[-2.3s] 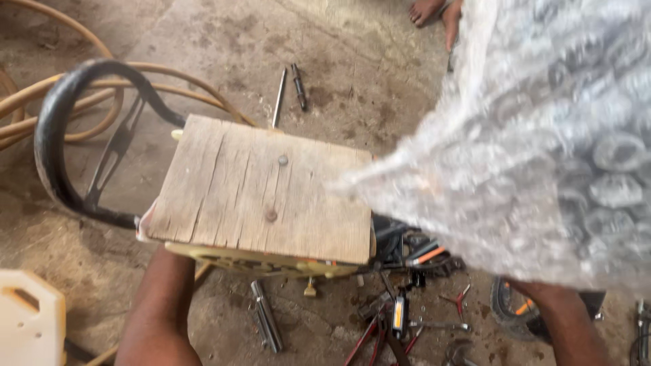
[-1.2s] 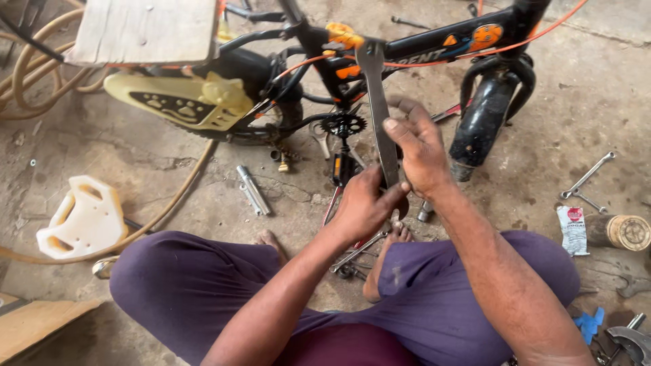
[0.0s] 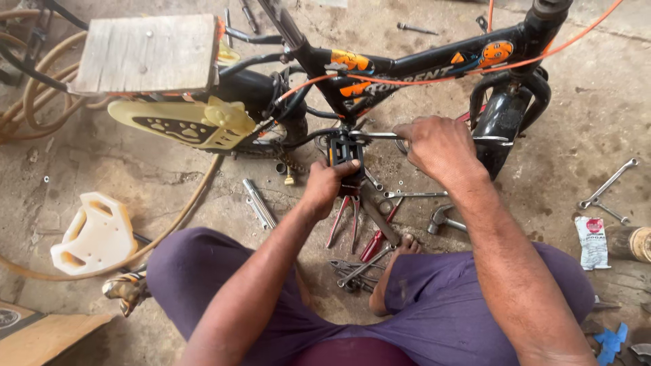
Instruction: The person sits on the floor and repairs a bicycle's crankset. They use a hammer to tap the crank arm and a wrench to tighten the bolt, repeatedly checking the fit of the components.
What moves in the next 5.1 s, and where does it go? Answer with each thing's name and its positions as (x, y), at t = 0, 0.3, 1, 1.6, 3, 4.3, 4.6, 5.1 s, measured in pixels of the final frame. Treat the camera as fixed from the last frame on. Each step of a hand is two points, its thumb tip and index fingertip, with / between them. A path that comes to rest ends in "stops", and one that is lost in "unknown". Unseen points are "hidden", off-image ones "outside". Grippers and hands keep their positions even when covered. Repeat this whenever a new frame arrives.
long flat steel wrench: (427, 137) (425, 125) (388, 101) (383, 162) (439, 95) hidden (361, 183) (361, 176)
black pedal on crank arm: (346, 158) (353, 157) (363, 165) (336, 177) (344, 160) (313, 174) (309, 182) (309, 175)
left hand: (356, 162)/(354, 165) (366, 165)/(361, 165) (378, 167)/(377, 171) (344, 188)/(337, 174) (348, 157)/(345, 150) (317, 179)/(314, 172) (319, 180)/(312, 171) (320, 175)/(314, 165)
right hand: (420, 140)/(397, 131) (410, 136)/(405, 132) (368, 137)/(374, 133) (371, 166)/(374, 167) (432, 110)/(430, 110) (354, 177)/(354, 174) (359, 182)/(354, 170) (346, 166)/(351, 165)

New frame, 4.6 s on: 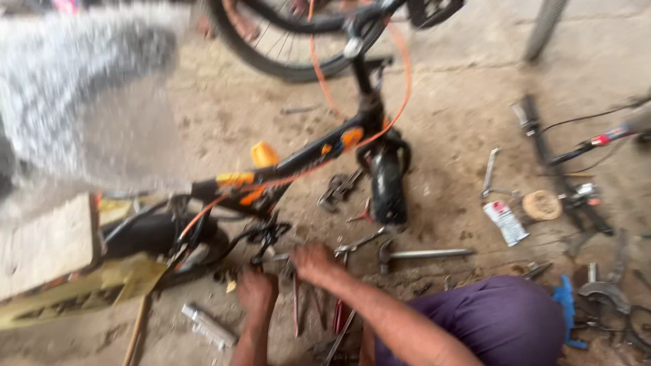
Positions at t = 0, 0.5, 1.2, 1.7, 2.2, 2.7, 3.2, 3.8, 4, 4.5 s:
long flat steel wrench: (305, 257) (303, 251) (317, 228) (341, 276) (352, 256) (369, 224) (339, 209) (314, 197) (309, 203) (298, 190)
black pedal on crank arm: (254, 274) (252, 268) (272, 268) (264, 272) (294, 265) (282, 256) (278, 261) (271, 258) stops
left hand: (264, 269)/(254, 263) (262, 266)/(254, 257) (277, 263)/(270, 262) (275, 269)/(267, 265) (307, 263)/(294, 258) (289, 248)/(289, 245) (283, 254)/(281, 251) (274, 252)/(270, 246) stops
right hand: (302, 257)/(294, 247) (285, 246)/(290, 243) (307, 233)/(310, 233) (338, 273)/(341, 275) (332, 311)/(328, 308) (352, 232)/(355, 228) (323, 216)/(316, 214) (293, 221)/(300, 218) (286, 224)/(292, 224) (280, 219)/(285, 218)

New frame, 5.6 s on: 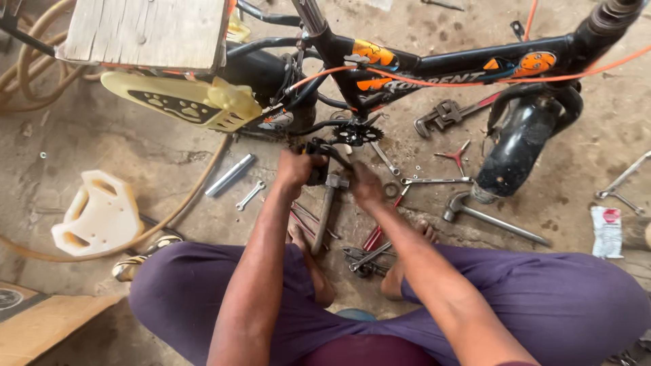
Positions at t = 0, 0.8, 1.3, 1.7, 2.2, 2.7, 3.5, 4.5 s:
long flat steel wrench: (356, 173) (411, 99) (370, 168) (368, 158) (359, 161) (382, 179) (383, 155) (355, 166)
black pedal on crank arm: (313, 165) (347, 158) (344, 161) (317, 161) (314, 156) (318, 167) (318, 159) (309, 160)
left hand: (324, 157)/(319, 154) (360, 151)/(354, 149) (351, 158)/(343, 153) (333, 156)/(321, 154) (324, 157)/(312, 151) (326, 162)/(320, 162) (327, 160)/(313, 155) (319, 149)/(309, 150)
right hand: (351, 172)/(353, 161) (375, 125)/(382, 127) (362, 158)/(366, 155) (365, 156)/(368, 156) (356, 158)/(357, 154) (376, 187)/(382, 172) (372, 154)/(374, 153) (349, 169)/(357, 170)

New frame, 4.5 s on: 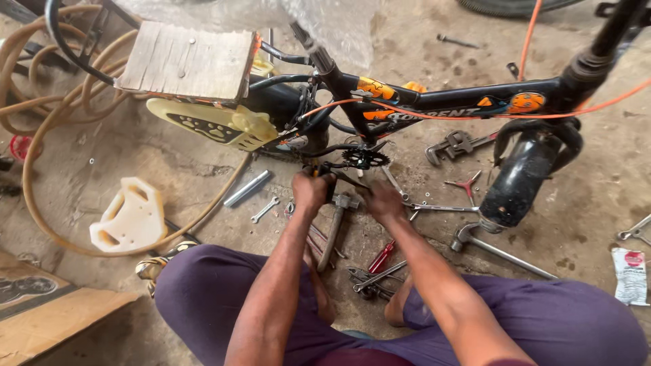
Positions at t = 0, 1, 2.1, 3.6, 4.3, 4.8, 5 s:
long flat steel wrench: (366, 190) (405, 166) (385, 175) (397, 204) (376, 202) (376, 196) (375, 194)
black pedal on crank arm: (322, 181) (341, 186) (335, 174) (326, 193) (332, 192) (332, 187) (332, 184)
left hand: (332, 172)/(323, 172) (351, 178)/(340, 171) (343, 174)/(327, 170) (334, 183)/(324, 177) (339, 185)/(325, 179) (352, 205)/(340, 199) (348, 194)/(334, 189)
right hand: (360, 192)/(368, 194) (390, 171)/(388, 167) (400, 184)/(394, 175) (389, 200)/(395, 203) (381, 201)/(373, 190) (380, 187)/(375, 181) (375, 182)/(374, 181)

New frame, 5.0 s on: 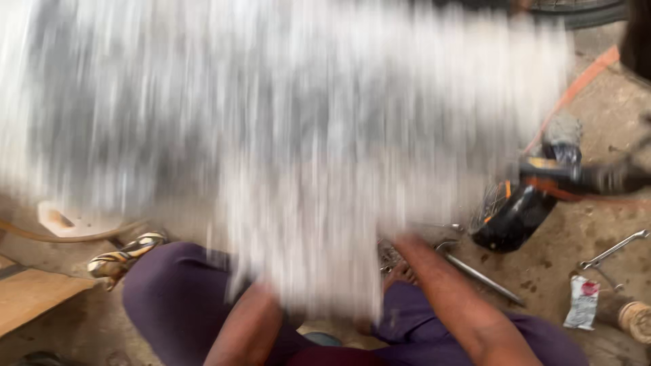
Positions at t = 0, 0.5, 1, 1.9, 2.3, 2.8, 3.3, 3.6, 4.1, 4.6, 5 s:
long flat steel wrench: (357, 221) (356, 214) (365, 208) (376, 215) (375, 216) (379, 217) (375, 215) (374, 209) (355, 213) (371, 209) (361, 207)
wooden-handled hammer: (312, 260) (312, 260) (312, 260) (310, 254) (338, 258) (412, 277) (440, 297) (390, 246) (371, 248) (338, 264) (308, 282)
left hand: (328, 213)/(314, 205) (325, 204)/(308, 197) (326, 206)/(316, 186) (334, 198)/(322, 196) (338, 202)/(320, 200) (341, 200)/(321, 197) (339, 197)/(321, 198) (334, 191)/(318, 195) (333, 190)/(312, 186) (331, 203)/(319, 174) (326, 205)/(318, 177)
right hand: (358, 205)/(356, 202) (352, 212)/(360, 206) (366, 207)/(365, 199) (306, 253)/(322, 256) (331, 269)/(340, 260) (378, 268)/(378, 262) (396, 282)/(395, 263) (384, 237)/(372, 241) (368, 229)/(367, 227) (326, 267)/(334, 266) (350, 210)/(357, 192)

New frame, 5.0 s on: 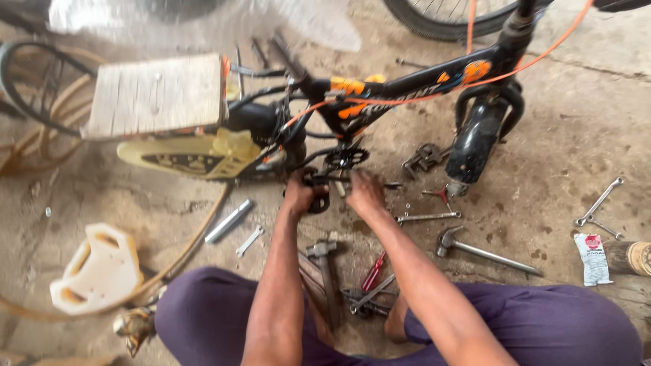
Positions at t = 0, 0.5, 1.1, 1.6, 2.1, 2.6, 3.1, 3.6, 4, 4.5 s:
long flat steel wrench: (356, 182) (365, 201) (364, 243) stops
wooden-handled hammer: (329, 277) (329, 277) (329, 277) (329, 277) (329, 277) (329, 277) (329, 277) (341, 252) (440, 184) (413, 168)
black pedal on crank arm: (316, 193) (314, 195) (350, 182) (377, 199) (341, 190) (327, 190) (315, 190) (311, 181) (313, 172) (313, 169)
left hand: (326, 188)/(314, 170) (323, 187)/(308, 171) (354, 170)/(346, 171) (349, 188)/(335, 173) (326, 146)/(323, 142) (319, 164)/(311, 164) (328, 182)/(305, 173) (322, 176)/(304, 168) (322, 174)/(311, 167) (323, 169)/(312, 166)
right hand: (349, 192)/(350, 174) (366, 213)/(365, 204) (380, 209)/(374, 208) (367, 207)/(385, 196) (351, 174)/(342, 180) (319, 201)/(331, 199) (322, 215)/(322, 204) (335, 252)/(339, 243) (417, 189)/(416, 176) (409, 170)/(399, 169)

